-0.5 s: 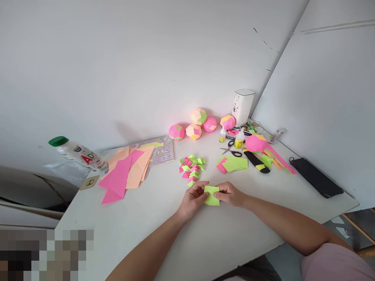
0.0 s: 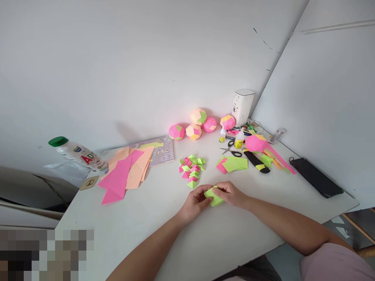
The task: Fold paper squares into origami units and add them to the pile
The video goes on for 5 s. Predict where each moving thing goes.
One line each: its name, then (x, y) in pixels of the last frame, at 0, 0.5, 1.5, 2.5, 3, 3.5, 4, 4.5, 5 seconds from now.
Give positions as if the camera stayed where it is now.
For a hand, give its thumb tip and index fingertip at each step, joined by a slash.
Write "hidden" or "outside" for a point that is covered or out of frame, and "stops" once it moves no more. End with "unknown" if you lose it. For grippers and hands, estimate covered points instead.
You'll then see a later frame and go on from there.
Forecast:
lime green folded paper: (213, 197) (210, 190) (210, 193) (210, 191) (211, 191) (211, 195) (211, 196) stops
left hand: (213, 198)/(214, 188) (211, 195)/(209, 182) (210, 196)/(211, 187) (210, 194)/(211, 184) (213, 197)/(216, 188) (212, 193)/(219, 193) (211, 194)/(217, 190) (212, 195)/(217, 194) (212, 196)/(217, 198)
right hand: (213, 190)/(224, 194) (213, 191)/(218, 192) (212, 193)/(217, 194) (213, 191)/(220, 198) (213, 192)/(217, 198) (214, 189)/(212, 185) (214, 190)/(212, 188) (214, 190)/(214, 190) (214, 190)/(215, 191)

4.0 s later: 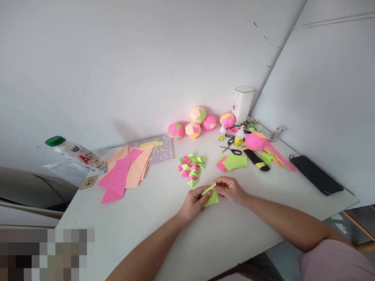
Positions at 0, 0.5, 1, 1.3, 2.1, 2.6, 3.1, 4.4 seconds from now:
left hand: (211, 192)/(217, 188) (212, 193)/(217, 193) (212, 194)/(216, 196) (211, 194)/(216, 195) (212, 192)/(213, 187) (208, 187)/(208, 184) (210, 189)/(213, 189) (209, 189)/(210, 194)
right hand: (214, 189)/(212, 187) (213, 188)/(214, 188) (214, 189)/(215, 189) (214, 189)/(216, 189) (216, 183)/(217, 184) (217, 177)/(218, 181) (213, 189)/(211, 187) (212, 188)/(212, 190)

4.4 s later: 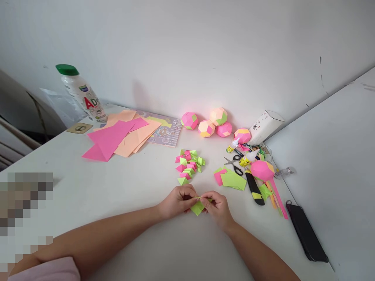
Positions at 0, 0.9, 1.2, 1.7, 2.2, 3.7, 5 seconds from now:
left hand: (200, 199)/(198, 204) (198, 196)/(193, 206) (195, 192)/(195, 205) (198, 195)/(193, 202) (200, 198)/(200, 205) stops
right hand: (202, 199)/(201, 200) (201, 201)/(202, 203) (201, 200)/(202, 202) (203, 199)/(203, 201) (202, 200)/(202, 202) (204, 200)/(205, 203) (202, 203)/(201, 209)

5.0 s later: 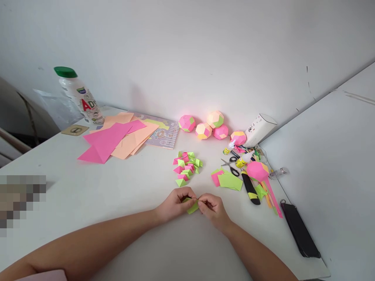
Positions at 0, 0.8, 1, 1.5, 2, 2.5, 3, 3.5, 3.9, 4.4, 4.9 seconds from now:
left hand: (197, 200)/(194, 204) (194, 190)/(192, 195) (194, 189)/(195, 196) (198, 198)/(200, 199) (198, 202)/(197, 193) (195, 199)/(195, 202) (195, 201)/(202, 195) (198, 203)/(203, 196) (198, 202)/(203, 201) (198, 202)/(202, 204) (198, 200)/(200, 197)
right hand: (200, 203)/(199, 209) (205, 197)/(204, 200) (203, 198)/(201, 197) (202, 199)/(201, 194) (199, 202)/(198, 196) (199, 202)/(197, 200) (200, 202)/(202, 207) (201, 200)/(202, 204) (201, 200)/(203, 198) (201, 200)/(201, 201) (207, 195)/(203, 198)

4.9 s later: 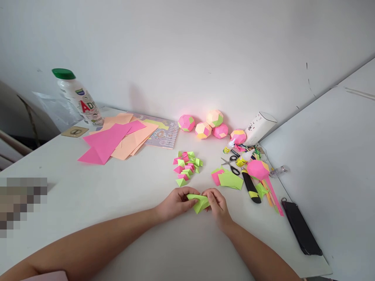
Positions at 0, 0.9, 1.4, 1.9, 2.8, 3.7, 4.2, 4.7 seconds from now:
left hand: (198, 200)/(201, 197) (199, 199)/(198, 196) (199, 199)/(196, 200) (198, 197)/(193, 201) (195, 193)/(192, 195) (198, 200)/(194, 202) (194, 195)/(188, 200) (196, 197)/(190, 199)
right hand: (207, 194)/(203, 198) (202, 200)/(198, 198) (201, 201)/(197, 200) (201, 201)/(198, 202) (202, 197)/(200, 200) (201, 200)/(200, 204) (204, 201)/(205, 204) (200, 200)/(201, 203)

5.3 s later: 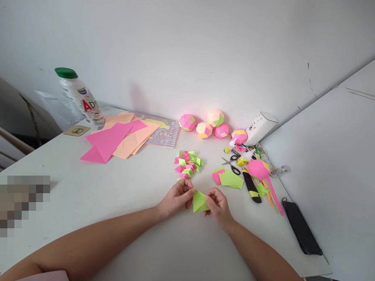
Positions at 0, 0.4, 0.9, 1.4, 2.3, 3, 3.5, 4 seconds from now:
left hand: (196, 189)/(192, 190) (196, 190)/(195, 187) (196, 190)/(197, 187) (198, 193)/(199, 190) (197, 192)/(197, 188) (199, 199)/(200, 194) (198, 197)/(201, 190) (198, 198)/(201, 193)
right hand: (206, 197)/(207, 199) (206, 196)/(205, 196) (204, 197)/(203, 198) (203, 198)/(204, 195) (201, 201)/(200, 195) stops

